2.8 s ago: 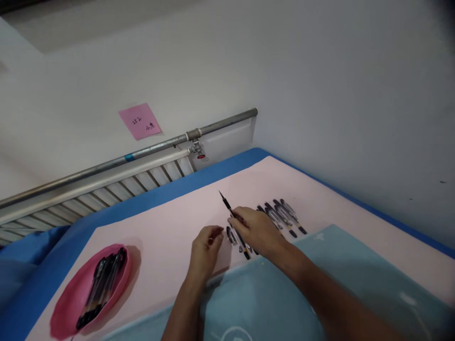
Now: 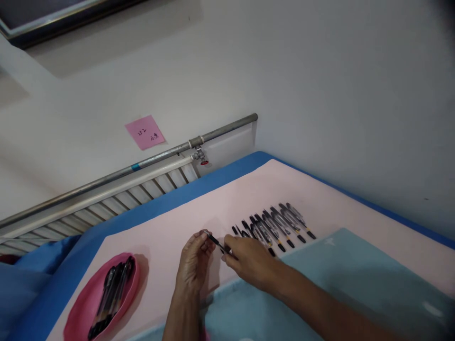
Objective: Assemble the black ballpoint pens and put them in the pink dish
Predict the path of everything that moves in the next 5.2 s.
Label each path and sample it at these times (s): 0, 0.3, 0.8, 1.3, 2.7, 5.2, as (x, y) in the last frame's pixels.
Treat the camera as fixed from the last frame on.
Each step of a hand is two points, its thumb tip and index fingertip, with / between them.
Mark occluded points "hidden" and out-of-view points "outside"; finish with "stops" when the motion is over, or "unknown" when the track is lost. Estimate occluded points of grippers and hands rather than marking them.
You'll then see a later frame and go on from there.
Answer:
black ballpoint pen with clear barrel: (225, 250) (225, 248) (220, 243) (219, 243) (222, 244) (105, 295)
small silver pen tip: (208, 234) (208, 233) (201, 232) (197, 232) (201, 234) hidden
left hand: (207, 233)/(206, 232) (208, 233)/(208, 231) (200, 231)/(199, 230) (198, 231)/(196, 231) (203, 232)/(201, 234) (112, 274)/(106, 281)
right hand: (227, 253)/(228, 253) (225, 250)/(227, 253) (225, 245)/(226, 253) (226, 248)/(222, 242) (226, 246)/(226, 250) (224, 241)/(224, 244)

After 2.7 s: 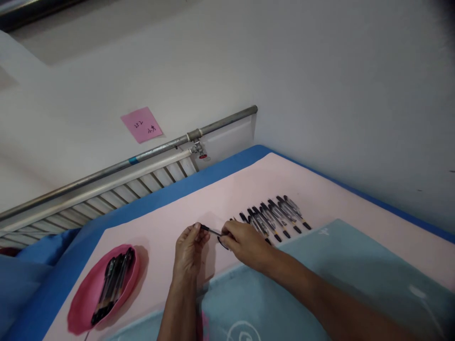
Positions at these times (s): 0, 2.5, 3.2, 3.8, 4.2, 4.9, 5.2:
black ballpoint pen with clear barrel: (220, 235) (107, 284) hidden hidden hidden hidden hidden
black ballpoint pen with clear barrel: (243, 229) (243, 229) (243, 229) (249, 219) (259, 207) (236, 229) (218, 245)
thin black ink refill: hidden hidden hidden hidden (244, 234) (201, 230) (191, 227)
left hand: (201, 224)/(199, 226) (113, 265)/(107, 271) (241, 235)/(235, 238) (242, 222)/(241, 221) (235, 218)/(232, 222) (202, 226)/(201, 226) (189, 225)/(187, 222)
right hand: (224, 237)/(224, 240) (222, 231)/(222, 235) (252, 198)/(247, 199) (239, 214)/(238, 221) (247, 201)/(248, 209) (230, 230)/(230, 235) (223, 249)/(231, 257)

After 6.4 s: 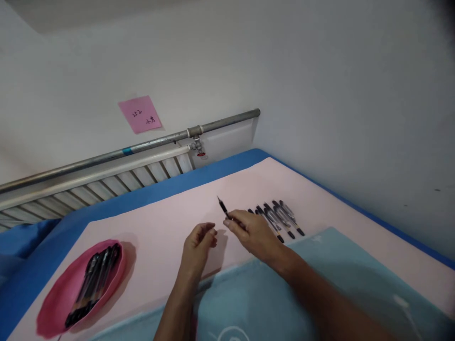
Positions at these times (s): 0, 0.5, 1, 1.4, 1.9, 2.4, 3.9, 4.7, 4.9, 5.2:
black ballpoint pen with clear barrel: (233, 221) (244, 220) (247, 215) (246, 215) (217, 245) (218, 242) (212, 234) (217, 234) (218, 236) (235, 213)
small silver pen tip: hidden hidden hidden hidden (191, 221) (195, 222) (189, 223) (196, 225) (198, 226) (216, 201)
left hand: (214, 229)/(217, 225) (246, 239)/(250, 240) (244, 249)/(244, 251) (246, 255)/(246, 258) (190, 223)/(188, 219) (193, 224)/(192, 220) (189, 222)/(188, 222) (196, 224)/(196, 225) (199, 224)/(197, 226) (219, 228)/(217, 227)
right hand: (227, 221)/(229, 228) (239, 210)/(241, 218) (240, 210)/(243, 217) (240, 211)/(243, 219) (216, 250)/(219, 255) (218, 247)/(222, 252) (217, 238)/(215, 240) (221, 237)/(218, 237) (220, 240)/(219, 238) (235, 215)/(234, 219)

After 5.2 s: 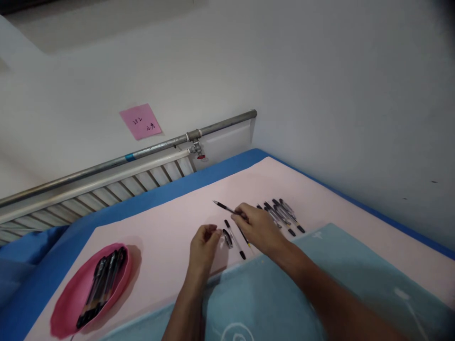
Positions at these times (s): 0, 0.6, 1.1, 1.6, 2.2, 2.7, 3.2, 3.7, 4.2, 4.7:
black ballpoint pen with clear barrel: (235, 213) (216, 232) (216, 234) (213, 233) (73, 279) (87, 291) hidden hidden hidden hidden
black ballpoint pen with clear barrel: (235, 240) (235, 240) (235, 240) (235, 240) (235, 240) (235, 240) (235, 240) (241, 217) (255, 208) (250, 209)
thin black ink refill: (234, 222) (234, 222) (234, 222) (234, 222) (234, 222) (234, 222) (234, 222) (238, 233) (243, 243) (241, 243)
clear pen cap with black clip: (227, 238) (187, 225) (187, 225) (197, 225) (57, 264) hidden hidden hidden hidden hidden
left hand: (219, 228)/(218, 227) (189, 226)/(188, 226) (190, 225)/(189, 223) (210, 225)/(208, 226) (77, 259)/(76, 259) (91, 264)/(90, 271) (236, 238)/(233, 240) (242, 226)/(240, 226) (235, 236)/(230, 238) (233, 235)/(231, 241)
right hand: (234, 215)/(233, 219) (222, 234)/(223, 239) (222, 235)/(222, 241) (219, 236)/(219, 242) (214, 237)/(215, 241) (222, 227)/(221, 231) (255, 196)/(251, 200) (240, 216)/(238, 220) (249, 202)/(250, 209) (246, 206)/(247, 213)

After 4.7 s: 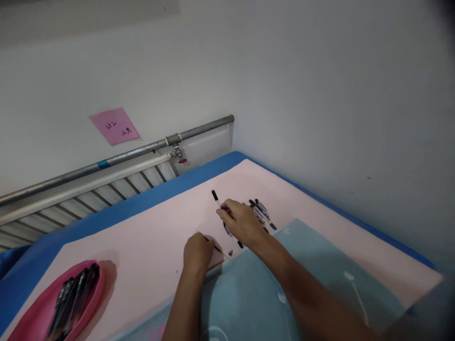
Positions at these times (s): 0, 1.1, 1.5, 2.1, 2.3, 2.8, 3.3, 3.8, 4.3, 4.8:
black ballpoint pen with clear barrel: (223, 211) (193, 247) (195, 247) (198, 242) (208, 222) (216, 217) (196, 246) stops
thin black ink refill: (215, 246) (162, 229) (161, 228) (179, 231) hidden hidden hidden hidden hidden hidden
small silver pen tip: (230, 254) hidden hidden hidden hidden hidden (171, 229) (173, 229) stops
left hand: (211, 238)/(210, 244) (164, 229)/(160, 226) (164, 229)/(160, 226) (183, 229)/(184, 226) (199, 233)/(203, 228) (214, 241)/(218, 240) (174, 229)/(174, 226) (174, 228)/(175, 226) (179, 229)/(179, 227) (178, 228)/(178, 228)
right hand: (221, 209)/(222, 215) (199, 251)/(204, 257) (200, 252)/(204, 257) (199, 243)/(202, 248) (208, 221)/(208, 225) (213, 216)/(213, 220) (198, 249)/(201, 254) (199, 246)/(201, 252) stops

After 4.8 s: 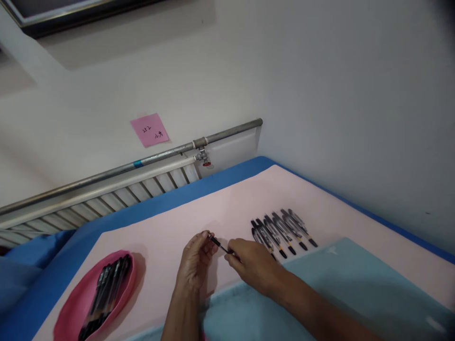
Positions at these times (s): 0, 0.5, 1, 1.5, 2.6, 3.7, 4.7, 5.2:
black ballpoint pen with clear barrel: (227, 251) (225, 251) (221, 248) (221, 244) (220, 249) (262, 205) (214, 249) (152, 257)
clear pen cap with black clip: (255, 235) (255, 235) (255, 235) (255, 235) (255, 235) (249, 231) (199, 242) (138, 240)
small silver pen tip: (210, 236) (210, 234) (201, 233) (199, 234) (202, 236) (246, 183) hidden hidden
left hand: (209, 232)/(208, 232) (211, 233)/(211, 232) (202, 231)/(202, 232) (198, 233)/(198, 232) (202, 236)/(202, 235) (252, 235)/(249, 236) (204, 242)/(203, 242) (148, 246)/(146, 244)
right hand: (230, 253)/(231, 257) (227, 251)/(227, 260) (226, 256)/(225, 251) (229, 248)/(228, 253) (226, 258)/(225, 251) (264, 209)/(260, 210) (226, 256)/(226, 261) (220, 257)/(219, 256)

